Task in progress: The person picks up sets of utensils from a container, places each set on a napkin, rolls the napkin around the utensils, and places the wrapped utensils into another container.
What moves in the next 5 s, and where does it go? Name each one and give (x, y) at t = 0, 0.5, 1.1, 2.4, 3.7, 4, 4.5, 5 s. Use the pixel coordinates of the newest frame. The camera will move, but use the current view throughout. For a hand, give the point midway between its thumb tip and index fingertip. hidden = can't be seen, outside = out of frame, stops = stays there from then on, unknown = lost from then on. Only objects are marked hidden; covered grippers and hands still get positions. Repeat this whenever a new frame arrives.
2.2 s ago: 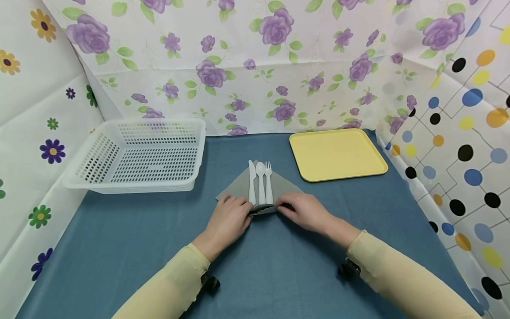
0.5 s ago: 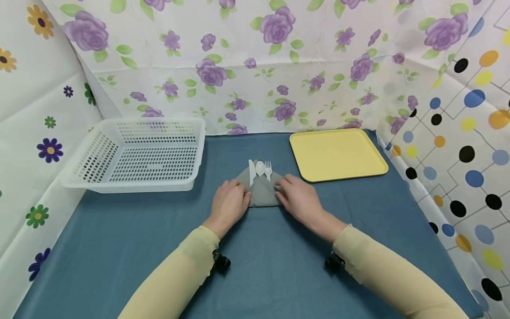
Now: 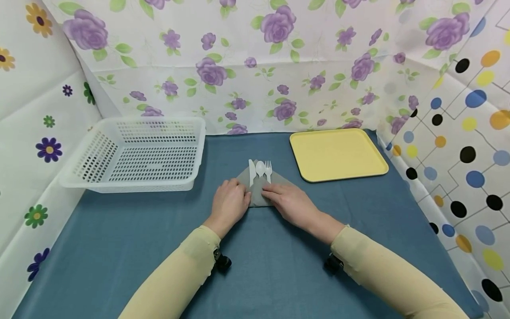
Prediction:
left hand: (245, 192) (244, 188) (260, 202) (269, 206) stops
right hand: (263, 197) (264, 197) (264, 196) (276, 199) (286, 196) (288, 192) (289, 197) (291, 199)

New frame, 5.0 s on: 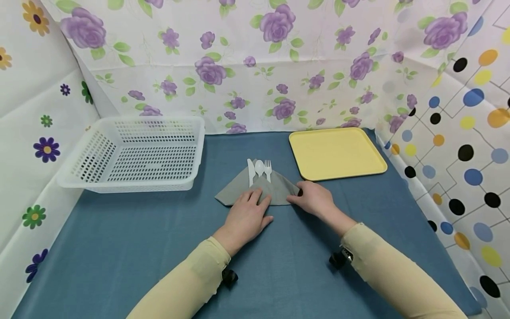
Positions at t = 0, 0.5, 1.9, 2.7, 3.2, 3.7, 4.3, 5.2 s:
right hand: (290, 198) (289, 196) (278, 194) (264, 193) (262, 192) (261, 192) (260, 193) (265, 201)

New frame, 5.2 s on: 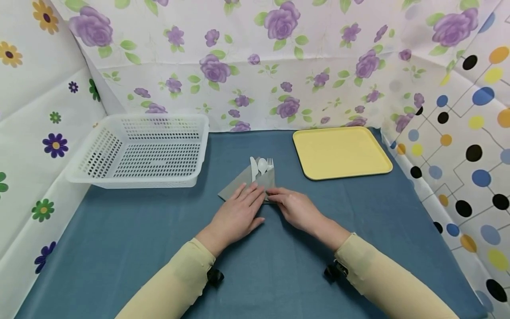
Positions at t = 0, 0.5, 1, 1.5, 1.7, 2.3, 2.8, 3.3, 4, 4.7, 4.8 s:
right hand: (268, 199) (267, 200) (267, 185) (268, 185) (267, 189) (265, 204) unknown

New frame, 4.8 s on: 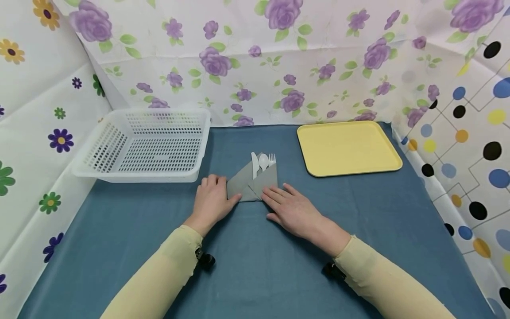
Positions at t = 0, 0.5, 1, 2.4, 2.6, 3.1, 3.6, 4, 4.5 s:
gray napkin: (255, 184) (255, 184) (256, 183) (262, 181) (262, 181) stops
left hand: (230, 187) (232, 190) (236, 192) (247, 191) (249, 190) (255, 188) (259, 189) (260, 191) (261, 193)

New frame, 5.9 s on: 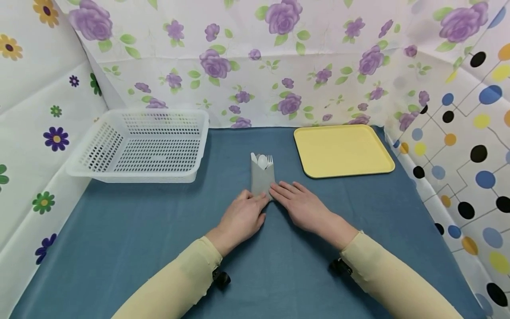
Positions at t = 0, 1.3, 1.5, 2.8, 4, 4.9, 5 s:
right hand: (275, 197) (271, 186) (271, 185) (271, 182) (272, 200) stops

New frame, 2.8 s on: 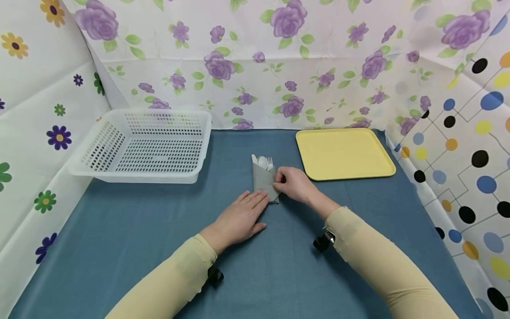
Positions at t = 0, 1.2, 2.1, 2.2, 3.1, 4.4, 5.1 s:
gray napkin: (264, 183) (264, 183) (265, 183) (264, 183) (265, 183) (267, 177) (260, 170)
white plastic knife, spoon and fork set: (263, 163) (263, 163) (263, 163) (263, 163) (263, 163) (270, 157) (255, 145)
left hand: (265, 210) (265, 211) (262, 210) (261, 209) (251, 184) (264, 184) (261, 176)
right hand: (273, 184) (274, 201) (273, 202) (273, 202) (272, 202) (273, 202) (266, 190)

